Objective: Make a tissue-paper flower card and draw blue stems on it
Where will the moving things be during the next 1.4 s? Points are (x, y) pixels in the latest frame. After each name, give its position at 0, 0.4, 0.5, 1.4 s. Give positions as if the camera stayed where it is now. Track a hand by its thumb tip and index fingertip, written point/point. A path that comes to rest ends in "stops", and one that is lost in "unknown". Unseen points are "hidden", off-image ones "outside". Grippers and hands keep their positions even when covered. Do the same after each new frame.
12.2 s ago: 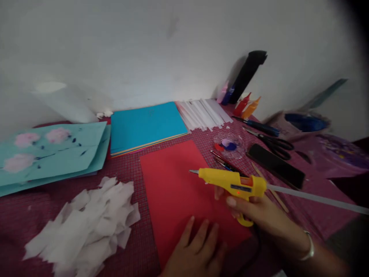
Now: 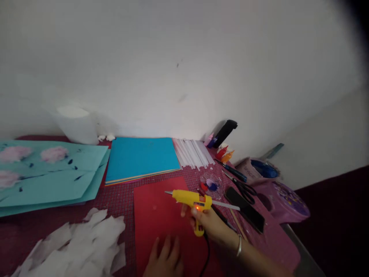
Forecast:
yellow hot glue gun: (193, 201) (194, 210) (193, 216) (178, 209)
left hand: (179, 266)/(182, 256) outside outside outside/(163, 253)
right hand: (194, 209)/(186, 216) (196, 216)/(185, 223) (192, 222)/(181, 230) (178, 218)/(184, 224)

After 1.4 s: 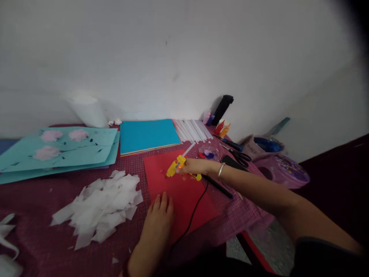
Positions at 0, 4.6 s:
yellow hot glue gun: (178, 165) outside
left hand: (168, 211)/(170, 198) (107, 174)/(107, 176)
right hand: (177, 169)/(183, 174) (197, 167)/(194, 172)

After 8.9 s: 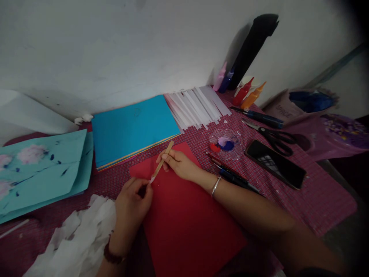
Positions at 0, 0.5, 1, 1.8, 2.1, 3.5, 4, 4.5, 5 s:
flat wooden stick: (163, 159) (168, 156) (167, 158) (166, 157) (167, 157) (180, 153) (172, 158) (172, 158) (169, 161)
small white tissue piece: hidden hidden hidden hidden (93, 203) (159, 175) stops
right hand: (162, 155)/(158, 164) (168, 147)/(165, 156) (164, 152)/(162, 160) (167, 151)/(164, 159) (167, 151)/(164, 159) (179, 148)/(174, 156) (171, 155)/(167, 161) (170, 156)/(167, 162) (167, 160)/(164, 165)

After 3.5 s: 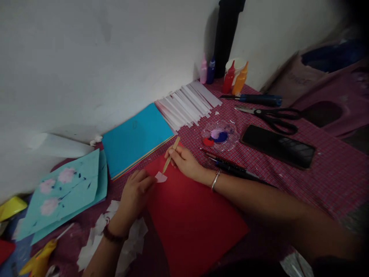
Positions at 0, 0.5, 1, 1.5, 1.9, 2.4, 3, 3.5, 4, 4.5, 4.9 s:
flat wooden stick: (171, 155) (167, 160) (166, 161) (165, 163) (164, 163) (165, 166) (165, 162) (165, 161) (165, 161) (151, 187) (152, 190)
small white tissue piece: hidden hidden hidden hidden hidden hidden hidden hidden (107, 206) (147, 208) (145, 206)
left hand: (155, 182)/(156, 183) (156, 183)/(157, 183) (156, 181)/(155, 184) (141, 185)/(145, 177) (122, 205)/(124, 198) (125, 214)/(126, 208) (115, 210)/(119, 203) (107, 208)/(105, 218) (108, 210)/(105, 215) (145, 206)/(140, 219) (153, 204)/(147, 196)
right hand: (169, 150)/(167, 158) (165, 158)/(162, 164) (164, 158)/(162, 165) (162, 163)/(161, 168) (161, 162)/(160, 167) (163, 164)/(163, 170) (161, 161)/(162, 165) (162, 157)/(163, 163) (162, 156)/(163, 162) (143, 206)/(149, 196) (148, 205)/(152, 200)

